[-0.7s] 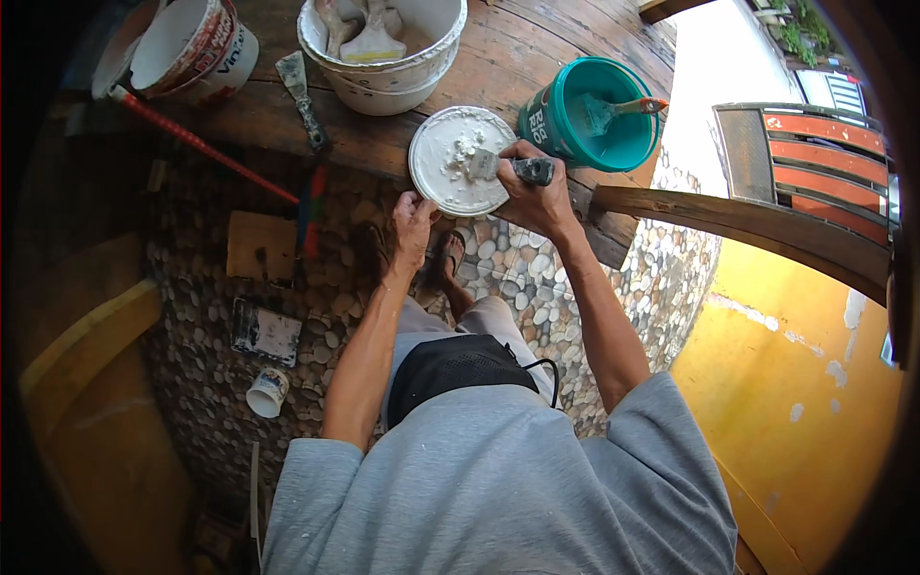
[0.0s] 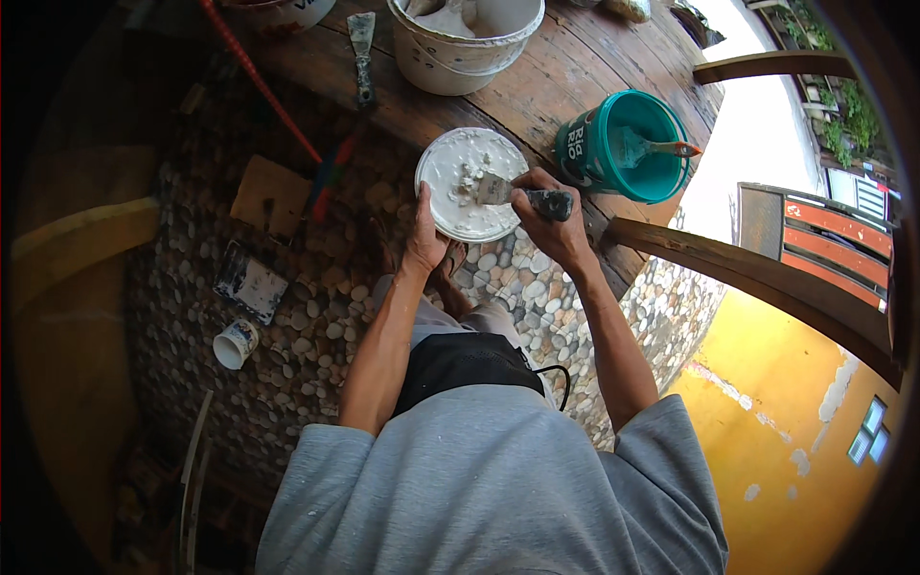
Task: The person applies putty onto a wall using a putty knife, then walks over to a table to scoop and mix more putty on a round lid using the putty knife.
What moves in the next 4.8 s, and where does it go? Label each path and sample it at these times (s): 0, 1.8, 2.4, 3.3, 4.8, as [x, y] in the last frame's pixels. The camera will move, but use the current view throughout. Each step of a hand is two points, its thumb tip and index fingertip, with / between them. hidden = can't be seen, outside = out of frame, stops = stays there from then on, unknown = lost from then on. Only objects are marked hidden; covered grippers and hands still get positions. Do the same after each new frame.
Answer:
round white lid with putty: [471, 184] [232, 392] [246, 470] [252, 531] hidden
putty knife with dark handle: [520, 196] [186, 422] [212, 493] [223, 528] hidden
left hand: [423, 183]/[447, 174] [226, 432]/[217, 396] [258, 500]/[239, 480] [275, 556]/[254, 539] unknown
right hand: [516, 197]/[517, 191] [183, 426]/[187, 418] [208, 497]/[215, 491] [206, 525]/[212, 522] [155, 458]/[170, 470]

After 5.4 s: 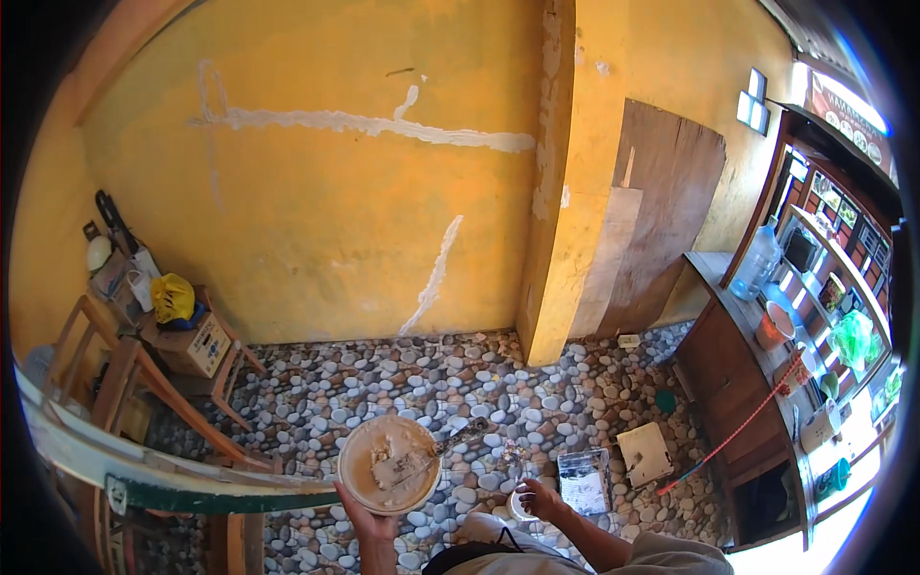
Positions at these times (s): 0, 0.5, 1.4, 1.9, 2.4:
round white lid with putty: hidden [359, 402] [253, 361] [237, 407] [305, 406]
putty knife with dark handle: hidden [395, 386] [268, 336] [231, 381] [275, 410]
right hand: [525, 481]/[517, 492] [500, 421]/[497, 427] [353, 339]/[354, 343] [244, 390]/[250, 390] [269, 474]/[276, 486]

